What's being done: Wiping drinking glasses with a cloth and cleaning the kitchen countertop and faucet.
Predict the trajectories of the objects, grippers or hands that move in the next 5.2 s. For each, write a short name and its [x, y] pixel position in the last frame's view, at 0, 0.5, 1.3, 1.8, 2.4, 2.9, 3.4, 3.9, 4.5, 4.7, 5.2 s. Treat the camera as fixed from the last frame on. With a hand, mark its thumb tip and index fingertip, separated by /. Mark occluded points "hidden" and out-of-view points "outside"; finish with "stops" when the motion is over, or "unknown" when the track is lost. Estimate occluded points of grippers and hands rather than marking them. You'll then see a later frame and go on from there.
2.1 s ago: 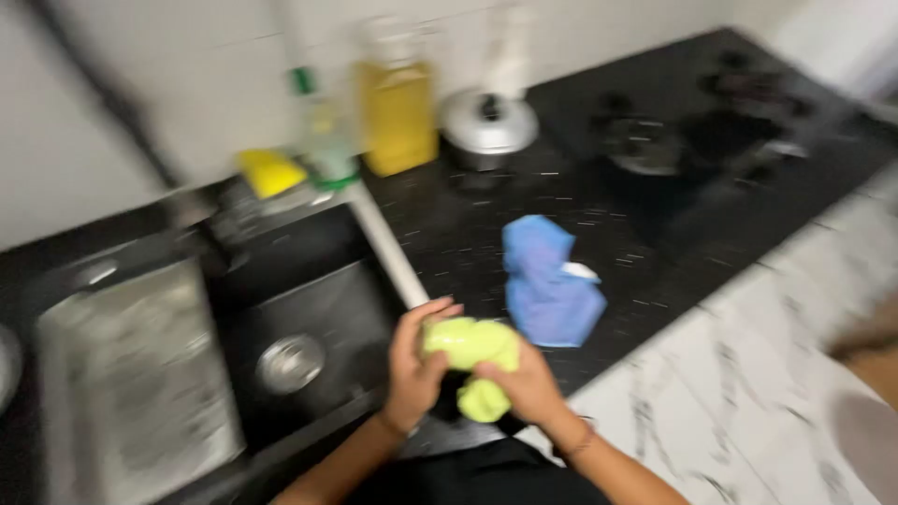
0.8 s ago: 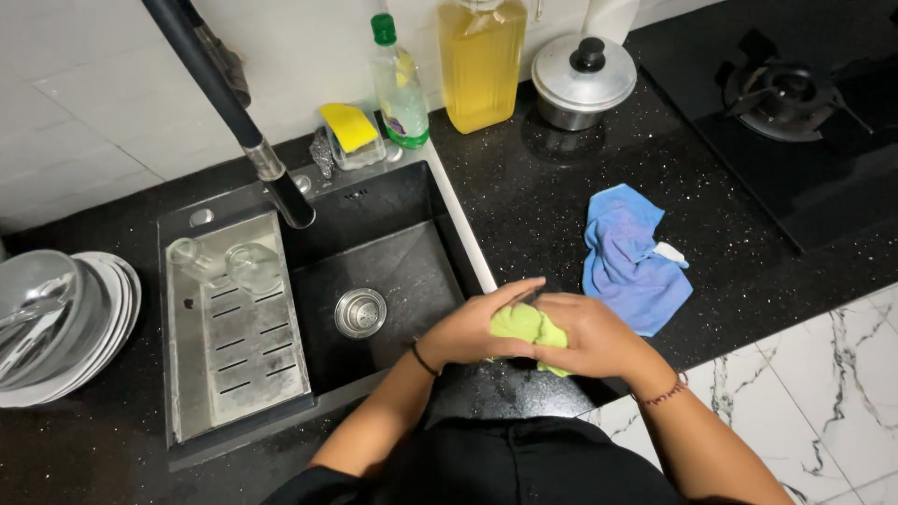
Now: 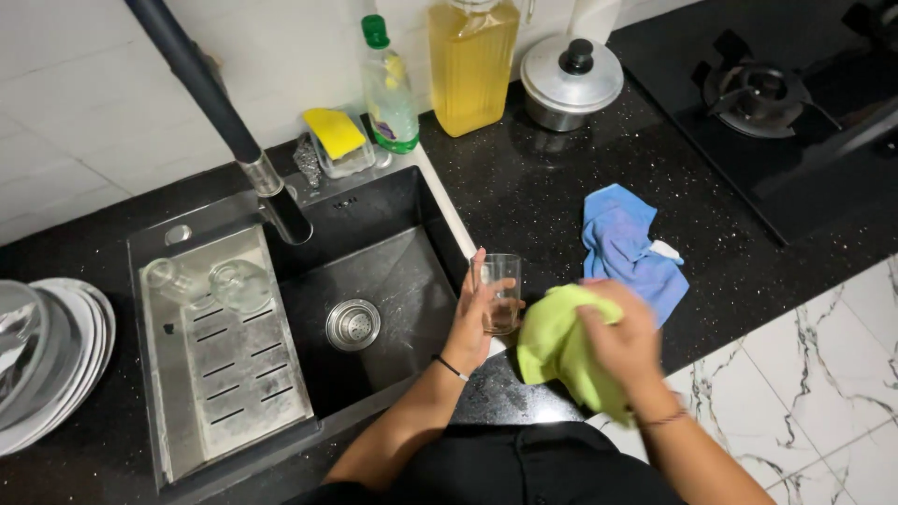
lime green cloth: [568, 344] [541, 340] [539, 327] [546, 344] [533, 317] [526, 296] [531, 288] [527, 292] [519, 300] [508, 314] [510, 328]
short clear drinking glass: [497, 292] [498, 286] [502, 300] [495, 293] [463, 271] [480, 275] [479, 285] [483, 288] [486, 286] [490, 297] [470, 294]
left hand: [483, 282]/[479, 254] [511, 289]/[497, 257] [485, 285]/[513, 257] [470, 282]/[509, 270] [447, 284]/[468, 257] [467, 274]/[471, 264] [452, 270]/[491, 258] [453, 273]/[489, 261] [507, 322]/[469, 265] [516, 328]/[468, 280] [500, 316]/[445, 279]
right hand: [585, 310]/[582, 292] [524, 276]/[528, 234] [531, 272]/[520, 261] [488, 307]/[497, 297] [444, 306]/[464, 292] [491, 280]/[492, 274] [497, 273]/[495, 263] [496, 280]/[494, 268] [505, 247]/[479, 244] [490, 256]/[455, 260] [494, 274]/[463, 269]

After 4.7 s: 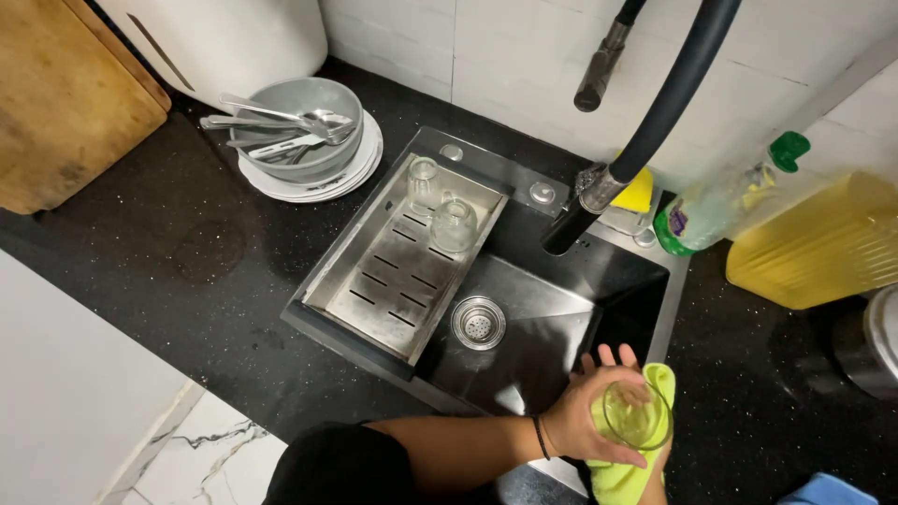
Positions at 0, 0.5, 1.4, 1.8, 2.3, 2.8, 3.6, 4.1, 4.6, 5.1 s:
lime green cloth: [630, 442] [614, 453] [332, 367] [278, 356] [288, 357] [279, 353] [283, 350] [271, 341] [341, 345] [256, 347]
short clear drinking glass: [633, 412] [618, 393] [301, 302] [251, 143] [319, 155] [311, 163] [294, 170] stops
tall clear drinking glass: [422, 184] [422, 184] [422, 184] [422, 184] [422, 184] [422, 184] [422, 184] [405, 203] [306, 270] [263, 272]
left hand: [641, 466]/[636, 382] [636, 440]/[618, 361] [287, 344]/[292, 268] [238, 138]/[216, 92] [325, 171]/[305, 124] [311, 179]/[301, 126] [415, 222]/[430, 176] [402, 212]/[414, 175] [288, 264]/[303, 243] [264, 277]/[268, 248]
right hand: [666, 382]/[625, 352] [649, 397]/[623, 364] [354, 322]/[356, 287] [319, 305]/[313, 298] [327, 313]/[320, 310] [323, 307]/[316, 304] [316, 303]/[308, 311] [314, 299]/[327, 279] [412, 308]/[426, 304] [232, 352]/[265, 292]

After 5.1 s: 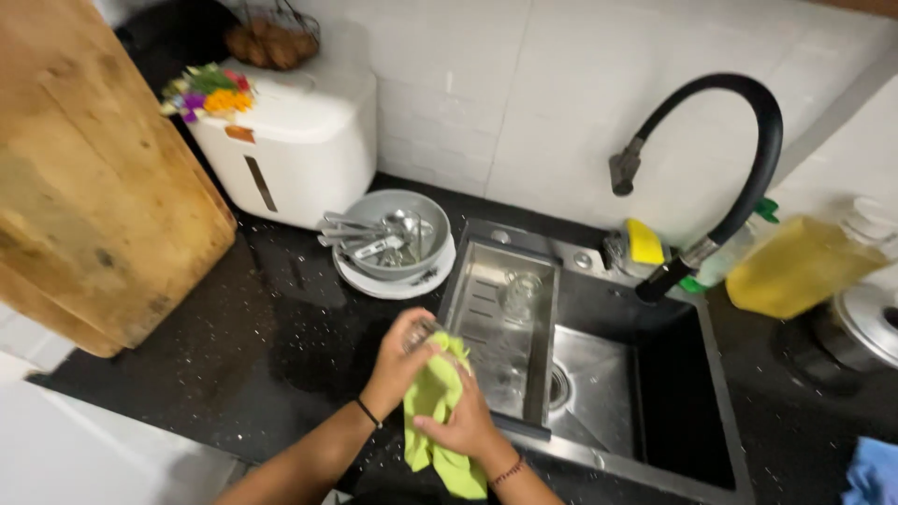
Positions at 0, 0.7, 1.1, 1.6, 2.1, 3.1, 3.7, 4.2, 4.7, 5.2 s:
tall clear drinking glass: [427, 338] [414, 353] [416, 370] [404, 347] [410, 353] [436, 357] stops
left hand: [433, 343]/[426, 316] [393, 337]/[402, 338] [416, 363]/[416, 356] [379, 333]/[386, 332] [404, 342]/[405, 338] [440, 344]/[446, 328] [430, 333]/[435, 335] [427, 333]/[434, 336] [439, 351]/[436, 335] [436, 342]/[436, 339]
right hand: [416, 418]/[433, 356] [442, 396]/[431, 364] [452, 372]/[457, 363] [444, 371]/[455, 351] [422, 427]/[431, 364] [448, 398]/[438, 368] [445, 398]/[436, 377] [439, 401]/[433, 369] [447, 399]/[436, 375] [446, 399]/[438, 372]

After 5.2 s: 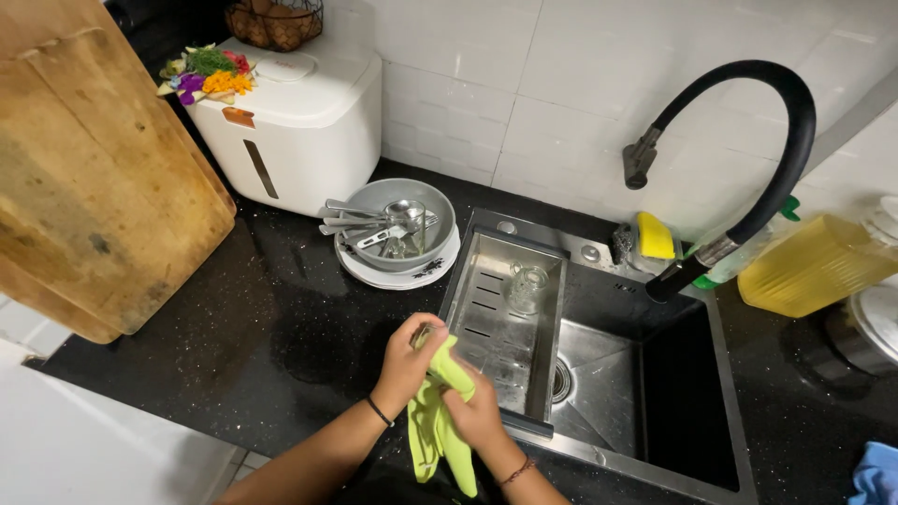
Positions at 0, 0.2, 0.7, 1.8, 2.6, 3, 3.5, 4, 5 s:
lime green cloth: [438, 407] [441, 408] [430, 413] [456, 387] [470, 409] [464, 410] [481, 400] [488, 400] [479, 402]
tall clear drinking glass: [435, 351] [436, 352] [430, 350] [395, 375] [470, 350] [464, 348] [476, 349] [473, 362] [473, 357]
left hand: [441, 334]/[441, 331] [446, 351]/[442, 329] [435, 332]/[436, 332] [422, 365]/[436, 348] [481, 356]/[475, 326] [475, 347]/[469, 322] [481, 342]/[479, 319] [455, 334]/[482, 341] [474, 357]/[470, 336]
right hand: [450, 391]/[442, 364] [451, 391]/[441, 365] [441, 396]/[438, 362] [492, 346]/[480, 337] [481, 371]/[500, 330] [463, 372]/[486, 335] [501, 354]/[502, 353] [495, 376]/[498, 351] [480, 368]/[486, 353]

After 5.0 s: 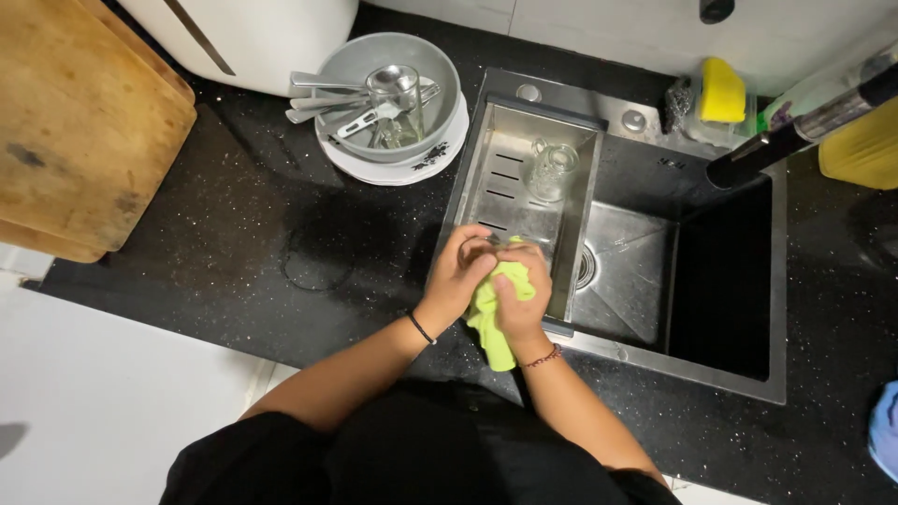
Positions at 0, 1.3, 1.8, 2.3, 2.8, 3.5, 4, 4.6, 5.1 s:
lime green cloth: [495, 311] [497, 331] [478, 314] stops
tall clear drinking glass: [488, 260] [493, 263] outside [407, 40] [415, 48] [411, 42] [396, 45] [390, 48] [383, 49]
left hand: [489, 258]/[485, 234] [522, 294]/[501, 230] outside [438, 32]/outside [441, 57]/outside [444, 43]/[404, 1] [421, 42]/[380, 6] [415, 33]/outside [575, 196]/[595, 139]
right hand: [496, 275]/[504, 256] [522, 255]/[494, 245] [505, 250]/[467, 252] [498, 248]/[462, 253] [498, 249]/[462, 248] [498, 249]/[464, 239] [498, 250]/[465, 240] [496, 250]/[461, 255] [493, 249]/[462, 256]

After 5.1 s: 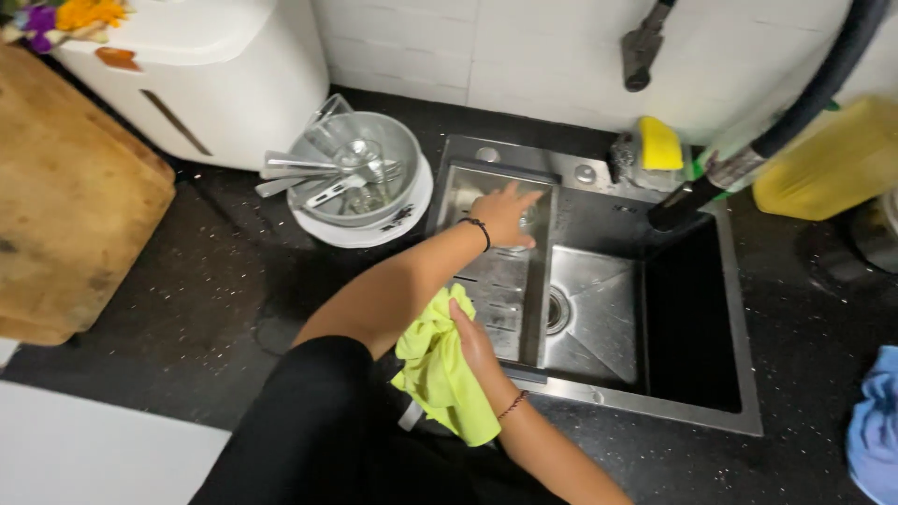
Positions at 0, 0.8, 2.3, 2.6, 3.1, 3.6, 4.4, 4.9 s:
lime green cloth: [442, 365] [442, 358] [527, 391] [526, 409] [541, 422] [540, 428] stops
clear glass mug with handle: [515, 230] [496, 199] [523, 351] [529, 361] [542, 364] [546, 387] [539, 370] [531, 370]
left hand: [530, 245]/[541, 193] [501, 219]/[482, 166] [526, 372]/[505, 325] [537, 382]/[515, 332] [553, 386]/[524, 326] [545, 370]/[550, 350] [526, 353]/[530, 337] [520, 367]/[518, 349]
right hand: [455, 302]/[427, 310] [466, 297]/[436, 302] [524, 402]/[507, 369] [524, 412]/[507, 377] [554, 399]/[525, 358] [533, 430]/[522, 390] [519, 405]/[512, 371] [528, 401]/[514, 376]

